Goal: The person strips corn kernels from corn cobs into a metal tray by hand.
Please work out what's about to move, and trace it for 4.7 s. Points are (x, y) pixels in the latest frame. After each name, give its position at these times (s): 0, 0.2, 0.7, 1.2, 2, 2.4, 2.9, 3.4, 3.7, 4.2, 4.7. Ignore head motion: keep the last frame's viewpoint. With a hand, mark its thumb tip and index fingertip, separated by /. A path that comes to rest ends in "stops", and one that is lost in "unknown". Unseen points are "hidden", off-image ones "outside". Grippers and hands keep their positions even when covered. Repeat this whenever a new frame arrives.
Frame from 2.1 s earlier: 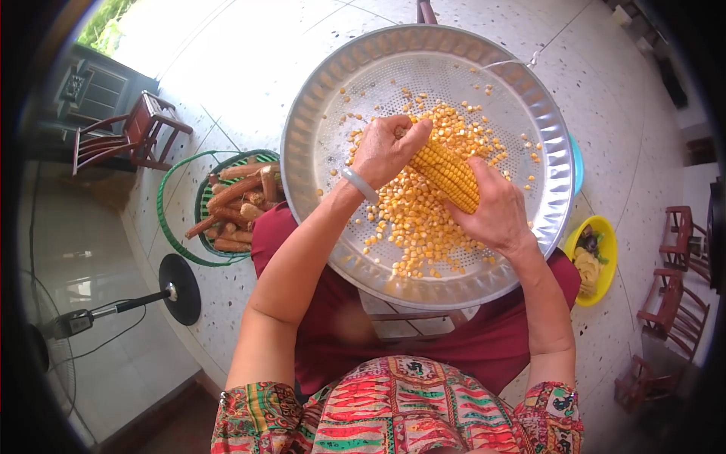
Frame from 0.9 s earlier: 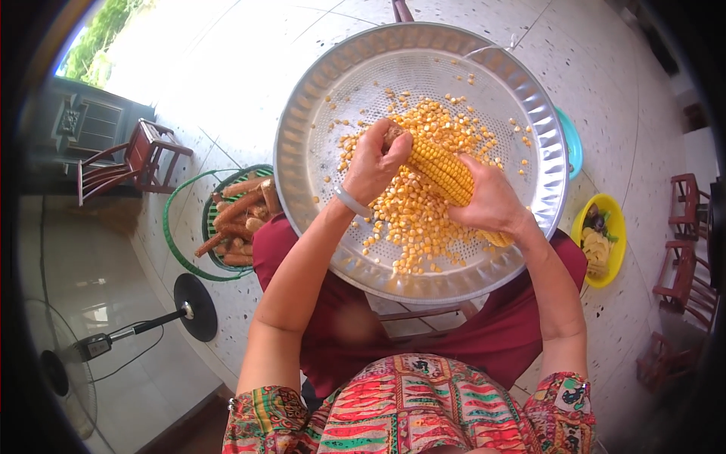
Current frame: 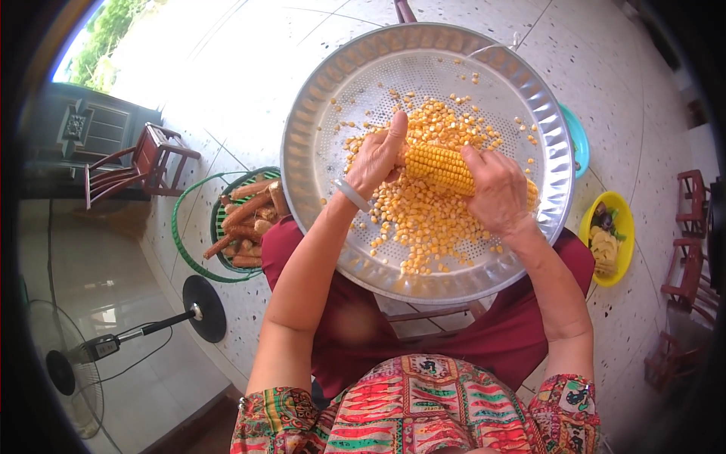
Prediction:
yellow ear of corn: (454, 171) (456, 171) (457, 173) (460, 176) (456, 180) (456, 177) (459, 173) (459, 179) (460, 185) (457, 191) (454, 197)
left hand: (403, 115)/(399, 161) (423, 127)/(414, 145) (423, 130)/(416, 149) (415, 132)/(412, 152) (413, 138)/(408, 156) (419, 134)/(410, 147) (409, 136)/(409, 142) (417, 127)/(415, 138) (425, 127)/(419, 134) (434, 133)/(417, 135) (412, 119)/(407, 130)
right hand: (477, 183)/(467, 155) (474, 187)/(469, 152) (468, 189)/(468, 155) (467, 197)/(464, 165) (465, 206)/(460, 169) (466, 202)/(460, 166) (470, 200)/(462, 163) (464, 207)/(456, 167) (457, 214)/(448, 176) (450, 222)/(440, 191) (449, 222)/(434, 204)

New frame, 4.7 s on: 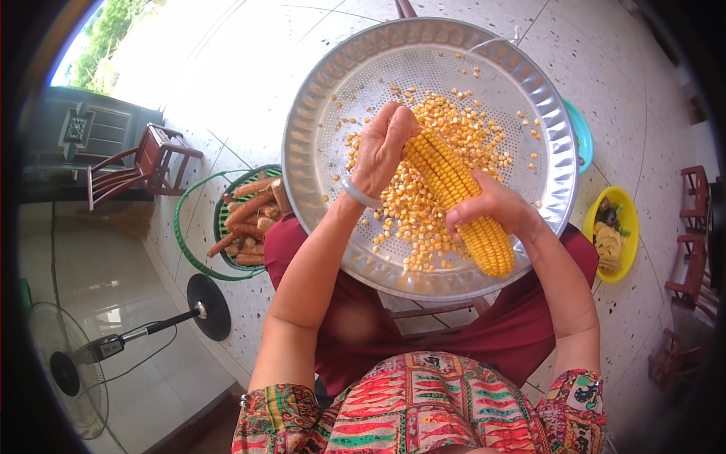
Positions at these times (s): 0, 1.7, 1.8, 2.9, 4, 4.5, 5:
yellow ear of corn: (456, 193) (455, 195) (456, 194) (458, 198) (459, 194) (456, 197) (473, 174)
left hand: (413, 114)/(408, 125) (417, 113)/(414, 128) (422, 112)/(416, 129) (417, 115)/(414, 127) (425, 118)/(416, 122) (400, 101)/(414, 118) (387, 103)/(433, 112)
right hand: (452, 218)/(436, 199) (439, 216)/(433, 197) (438, 214)/(434, 192) (446, 213)/(437, 207) (468, 177)/(435, 196) (442, 189)/(428, 177) (457, 170)/(458, 150)

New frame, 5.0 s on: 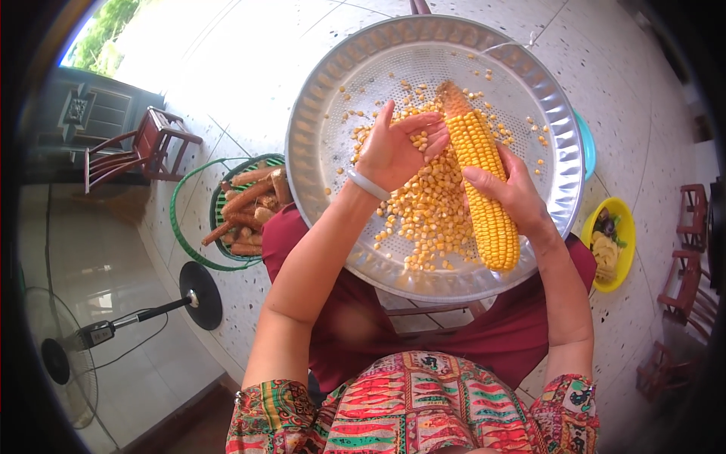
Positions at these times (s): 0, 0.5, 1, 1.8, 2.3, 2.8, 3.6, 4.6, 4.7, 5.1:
yellow ear of corn: (482, 176) (500, 168) (495, 170) (490, 171) (484, 175) (477, 183) (457, 190) (441, 199) stops
left hand: (399, 99)/(446, 111) (437, 138)/(454, 114) (422, 135)/(432, 135) (431, 141)/(438, 137) (423, 136)/(431, 136) (428, 126)/(434, 129) (444, 122)/(435, 134) (425, 122)/(427, 110) (425, 120)/(426, 112) (431, 119)/(430, 117)
right hand: (468, 171)/(468, 151) (500, 142)/(480, 147) (491, 148)/(479, 146) (484, 155)/(473, 148) (480, 160)/(468, 155) (474, 165)/(460, 164) (439, 217)/(437, 176) (427, 211)/(418, 199) (425, 210)/(416, 196) (426, 209)/(418, 186)

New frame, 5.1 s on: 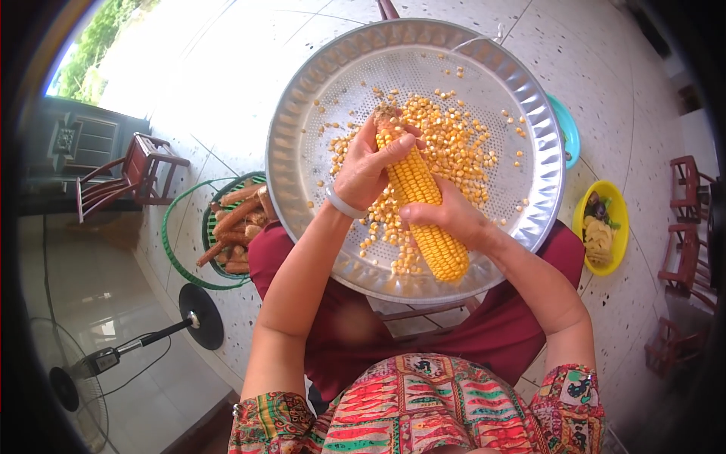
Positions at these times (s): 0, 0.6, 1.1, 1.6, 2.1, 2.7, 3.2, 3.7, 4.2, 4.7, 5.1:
left hand: (401, 123)/(401, 121) (402, 122)/(407, 121) (404, 133)/(394, 124) (395, 125)/(401, 129) (384, 120)/(405, 116) (395, 129)/(402, 133) (387, 120)/(400, 136) (371, 117)/(400, 117) (377, 110)/(398, 129) (393, 117)/(403, 114) (393, 116)/(402, 129)
right hand: (404, 214)/(397, 191) (402, 210)/(399, 179) (395, 211)/(395, 179) (399, 213)/(393, 193) (411, 208)/(401, 204) (400, 215)/(393, 200) (391, 220)/(390, 171) (419, 202)/(401, 206) (399, 211)/(395, 201) (410, 194)/(400, 201) (394, 208)/(392, 196)

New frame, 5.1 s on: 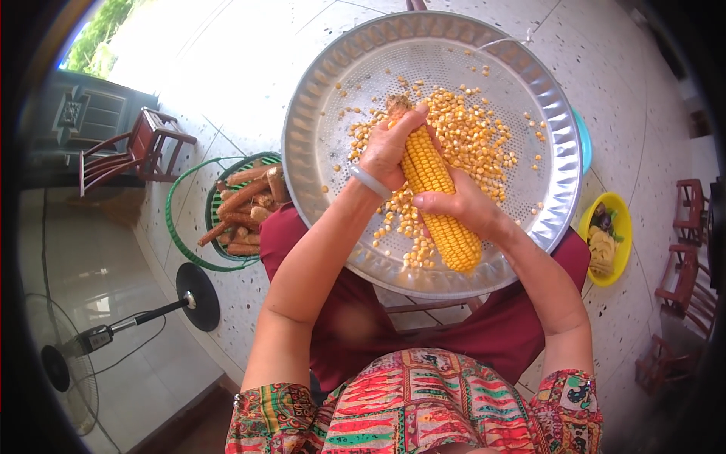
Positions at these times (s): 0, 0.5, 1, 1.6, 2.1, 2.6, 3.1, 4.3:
left hand: (420, 106)/(427, 121) (405, 102)/(432, 107) (411, 106)/(429, 111) (421, 116)/(431, 110) (410, 101)/(433, 111) (401, 97)/(430, 113) (410, 104)/(423, 113) (406, 106)/(432, 104)
right hand: (416, 199)/(412, 188) (428, 191)/(418, 183) (425, 206)/(417, 182) (426, 204)/(418, 189) (426, 199)/(419, 189) (423, 198)/(417, 194) (422, 197)/(417, 197) (442, 190)/(422, 190)

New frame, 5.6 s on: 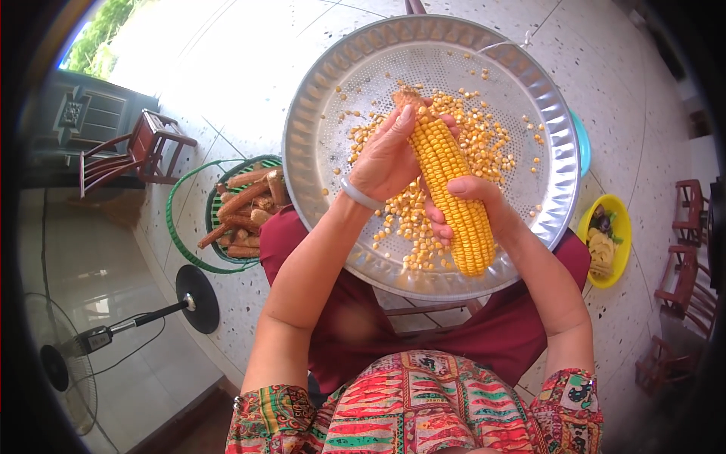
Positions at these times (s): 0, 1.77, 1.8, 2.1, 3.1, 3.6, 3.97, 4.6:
yellow ear of corn: (449, 185) (440, 184) (440, 185) (437, 187) (439, 186) (439, 186) (446, 187) (465, 117)
left hand: (401, 104)/(430, 106) (400, 108)/(427, 112) (399, 107)/(427, 113) (400, 104)/(423, 116) (382, 98)/(428, 113) (403, 105)/(420, 120) (432, 133)/(419, 119) (438, 136)/(453, 140)
right hand: (447, 186)/(425, 189) (428, 183)/(419, 181) (427, 183)/(419, 181) (420, 188)/(415, 184) (428, 185)/(418, 182) (423, 189)/(417, 181) (429, 203)/(426, 172) (492, 111)/(468, 107)

